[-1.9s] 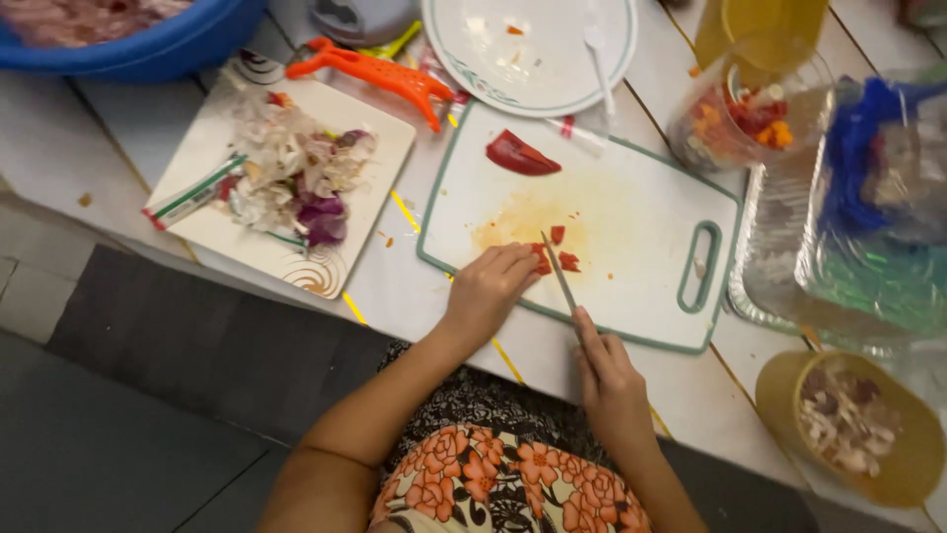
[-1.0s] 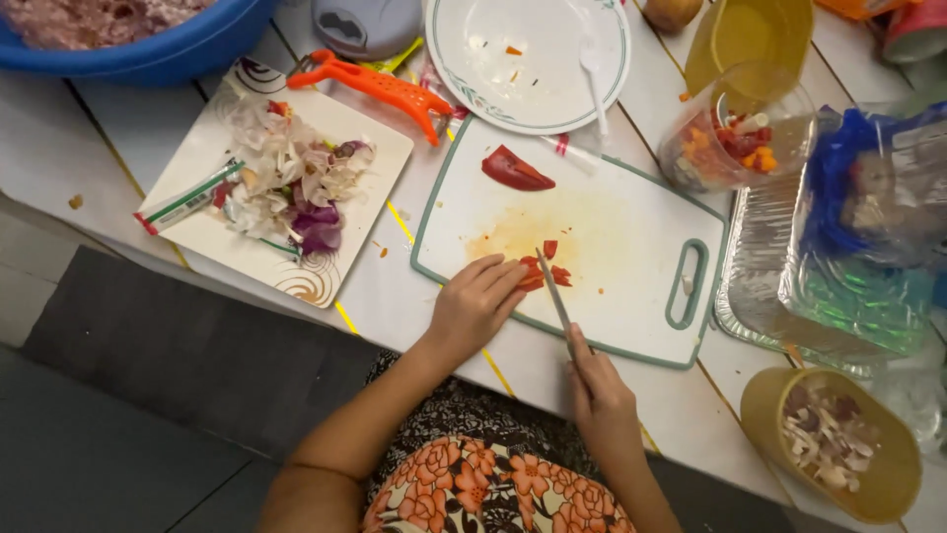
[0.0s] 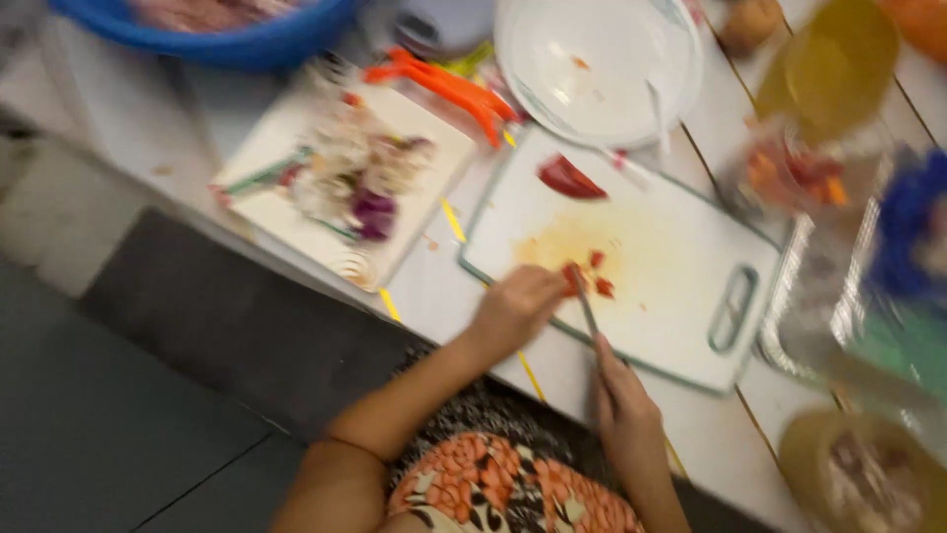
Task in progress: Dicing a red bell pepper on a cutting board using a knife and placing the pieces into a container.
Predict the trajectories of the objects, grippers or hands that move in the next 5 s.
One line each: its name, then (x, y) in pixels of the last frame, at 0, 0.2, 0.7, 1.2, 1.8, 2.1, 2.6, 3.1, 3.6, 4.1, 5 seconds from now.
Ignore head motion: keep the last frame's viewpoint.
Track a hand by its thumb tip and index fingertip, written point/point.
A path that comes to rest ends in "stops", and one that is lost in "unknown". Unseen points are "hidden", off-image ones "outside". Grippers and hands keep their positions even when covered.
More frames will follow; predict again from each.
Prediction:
small kitchen knife: (589, 315) (592, 316) (587, 315) (586, 310) (579, 278) (586, 288) (592, 304) (587, 297) (593, 319) (585, 306) (585, 291)
bunch of cut red bell pepper strips: (571, 278) (574, 275) (576, 273) (575, 269) (581, 273) (581, 270) (584, 271) (587, 267) (585, 269) (582, 275) (584, 283)
left hand: (568, 295)/(577, 286) (569, 294)/(571, 277) (570, 293)/(571, 280) (568, 292)/(570, 283) (575, 296)/(579, 286) (575, 288)/(579, 282) (577, 282)/(581, 272) (574, 270)/(580, 267) (570, 278)/(580, 272) (559, 283)/(575, 279) (569, 290)/(576, 288)
right hand: (600, 385)/(598, 339) (599, 380)/(604, 335) (598, 382)/(602, 334) (601, 383)/(589, 334) (592, 343)/(580, 294) (602, 351)/(592, 302) (603, 370)/(604, 315) (615, 378)/(597, 314) (629, 419)/(604, 340) (620, 397)/(593, 329) (591, 353)/(585, 303)

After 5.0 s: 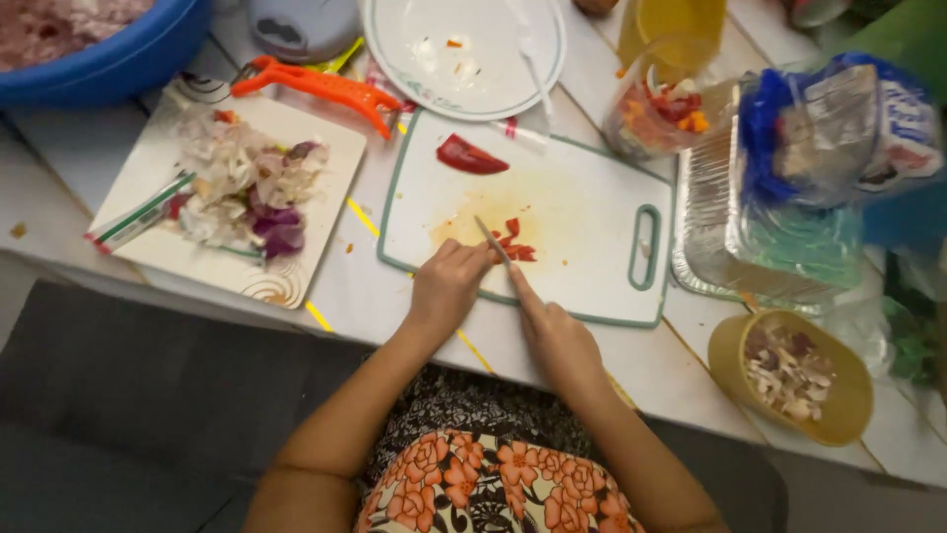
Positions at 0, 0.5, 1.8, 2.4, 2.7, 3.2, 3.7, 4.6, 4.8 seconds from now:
small kitchen knife: (506, 259) (511, 274) (520, 288) (505, 291) (489, 265) (491, 269) (495, 275) (508, 285) (511, 285)
bunch of cut red bell pepper strips: (502, 250) (503, 248) (491, 255) (487, 255) (486, 255) (488, 257) (493, 262) (485, 268) (483, 269)
left hand: (489, 261)/(496, 257) (490, 263)/(494, 259) (489, 267)/(490, 257) (475, 266)/(481, 264) (474, 265)/(480, 264) (472, 270)/(481, 266) (473, 274)/(480, 276) (477, 271)/(484, 257) (476, 273)/(480, 257)
right hand: (525, 316)/(508, 270) (541, 342)/(516, 285) (541, 341)/(526, 299) (533, 346)/(512, 304) (515, 317)/(493, 275) (533, 338)/(499, 281) (514, 326)/(500, 283) (532, 337)/(514, 297) (532, 338)/(517, 297)

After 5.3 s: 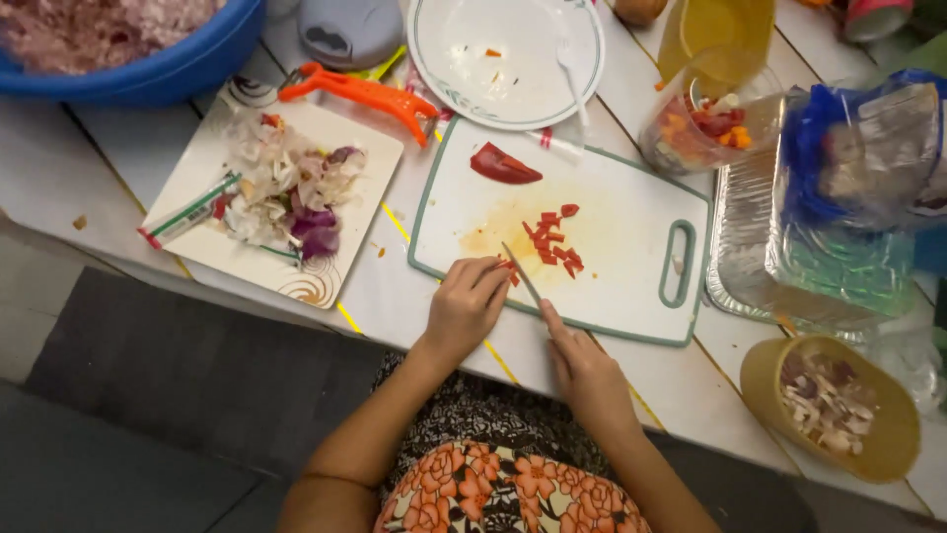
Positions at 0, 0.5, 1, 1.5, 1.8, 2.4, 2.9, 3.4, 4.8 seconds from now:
small kitchen knife: (533, 292) (536, 293) (529, 296) (527, 299) (524, 294) (516, 283) (570, 276) (651, 228) (650, 226)
bunch of cut red bell pepper strips: (509, 271) (512, 270) (508, 264) (510, 266) (509, 265) (508, 266) (541, 249) (558, 250) (558, 250)
left hand: (507, 278)/(510, 267) (509, 278)/(509, 264) (506, 271)/(505, 266) (503, 273)/(504, 269) (501, 271)/(501, 271) (499, 272)/(501, 270) (526, 261)/(530, 259) (570, 206)/(568, 206) (509, 239)/(528, 223)
right hand: (551, 351)/(547, 304) (556, 342)/(543, 303) (551, 349)/(535, 308) (549, 360)/(541, 315) (552, 351)/(532, 307) (552, 339)/(522, 299) (582, 326)/(580, 281) (650, 273)/(666, 229) (647, 262)/(659, 225)

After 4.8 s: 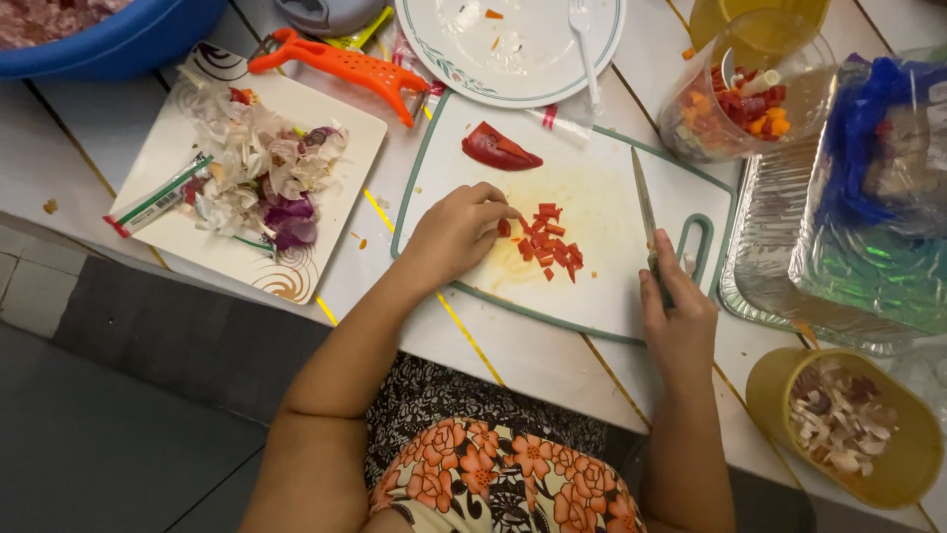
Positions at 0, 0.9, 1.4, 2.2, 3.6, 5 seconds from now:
small kitchen knife: (650, 230) (526, 271) (517, 261) (621, 282) (553, 287) (519, 294)
left hand: (494, 236)/(516, 218) (502, 239)/(499, 234) (497, 240)/(494, 239) (496, 189)/(522, 170) (499, 278)/(497, 259) (487, 271)/(480, 264)
right hand: (644, 270)/(660, 230) (548, 333)/(536, 285) (537, 322)/(517, 274) (623, 340)/(631, 289) (562, 348)/(565, 299) (542, 359)/(531, 309)

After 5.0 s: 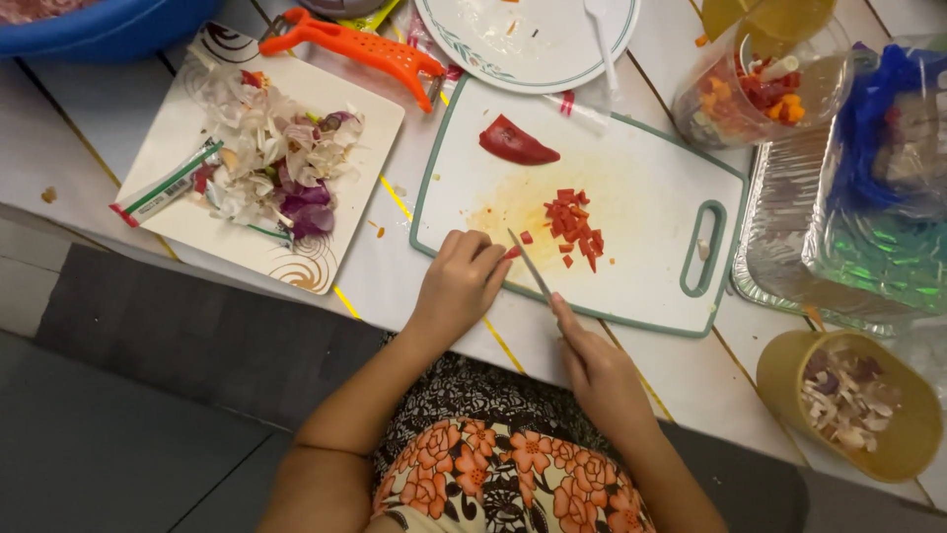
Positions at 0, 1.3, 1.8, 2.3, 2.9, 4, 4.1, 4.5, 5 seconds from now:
small kitchen knife: (542, 284) (621, 281) (617, 286) (598, 276) (557, 262) (501, 222) (513, 245) (512, 253) (524, 252)
large red bell pepper wedge: (516, 142) (533, 159) (524, 218) (500, 222) (497, 223) (493, 215) (495, 218) (498, 226) (492, 244)
left hand: (509, 261)/(503, 254) (520, 166)/(534, 149) (513, 227)/(535, 209) (476, 242)/(483, 209) (483, 234)/(495, 229) (484, 236)/(491, 220) (477, 235)/(484, 219) (477, 234)/(484, 220) (474, 249)/(483, 233)
right hand: (566, 349)/(555, 299) (621, 334)/(634, 285) (616, 338)/(630, 291) (600, 335)/(609, 286) (577, 318)/(562, 269) (549, 284)/(506, 228) (564, 313)/(514, 255) (562, 320)/(513, 270) (546, 306)/(529, 256)

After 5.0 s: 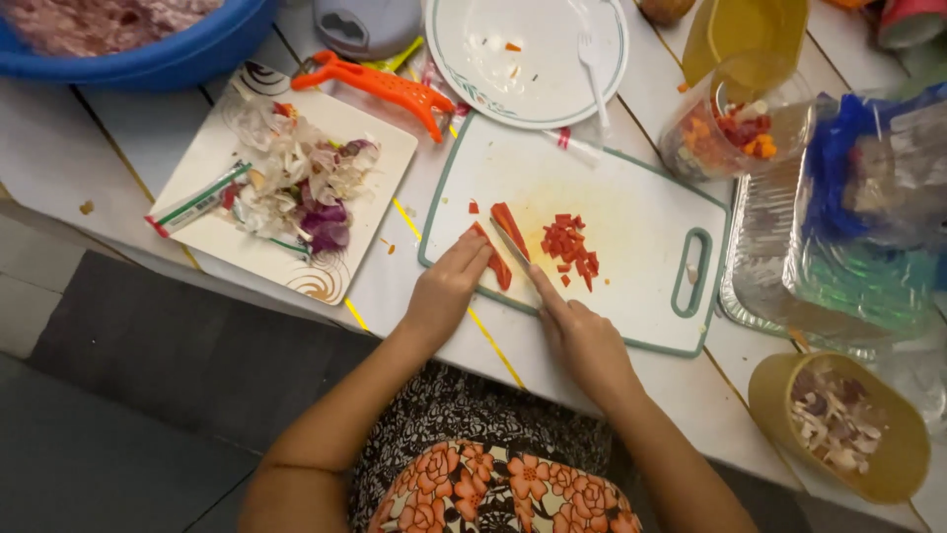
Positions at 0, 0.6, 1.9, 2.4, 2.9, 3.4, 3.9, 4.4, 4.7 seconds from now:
small kitchen knife: (525, 265) (491, 245) (528, 302) (530, 295) (521, 295) (575, 294) (537, 258) (526, 249) (515, 225)
left hand: (478, 263)/(487, 248) (477, 262)/(484, 247) (474, 261)/(483, 251) (472, 269)/(484, 247) (461, 255)/(472, 250) (490, 234)/(501, 232) (507, 242)/(508, 240) stops
right hand: (546, 316)/(530, 268) (525, 305)/(498, 253) (577, 374)/(538, 320) (584, 369)/(542, 308) (570, 362)/(533, 307) (592, 345)/(581, 295) (551, 302)/(538, 259) (552, 306)/(536, 254) (550, 287)/(524, 232)

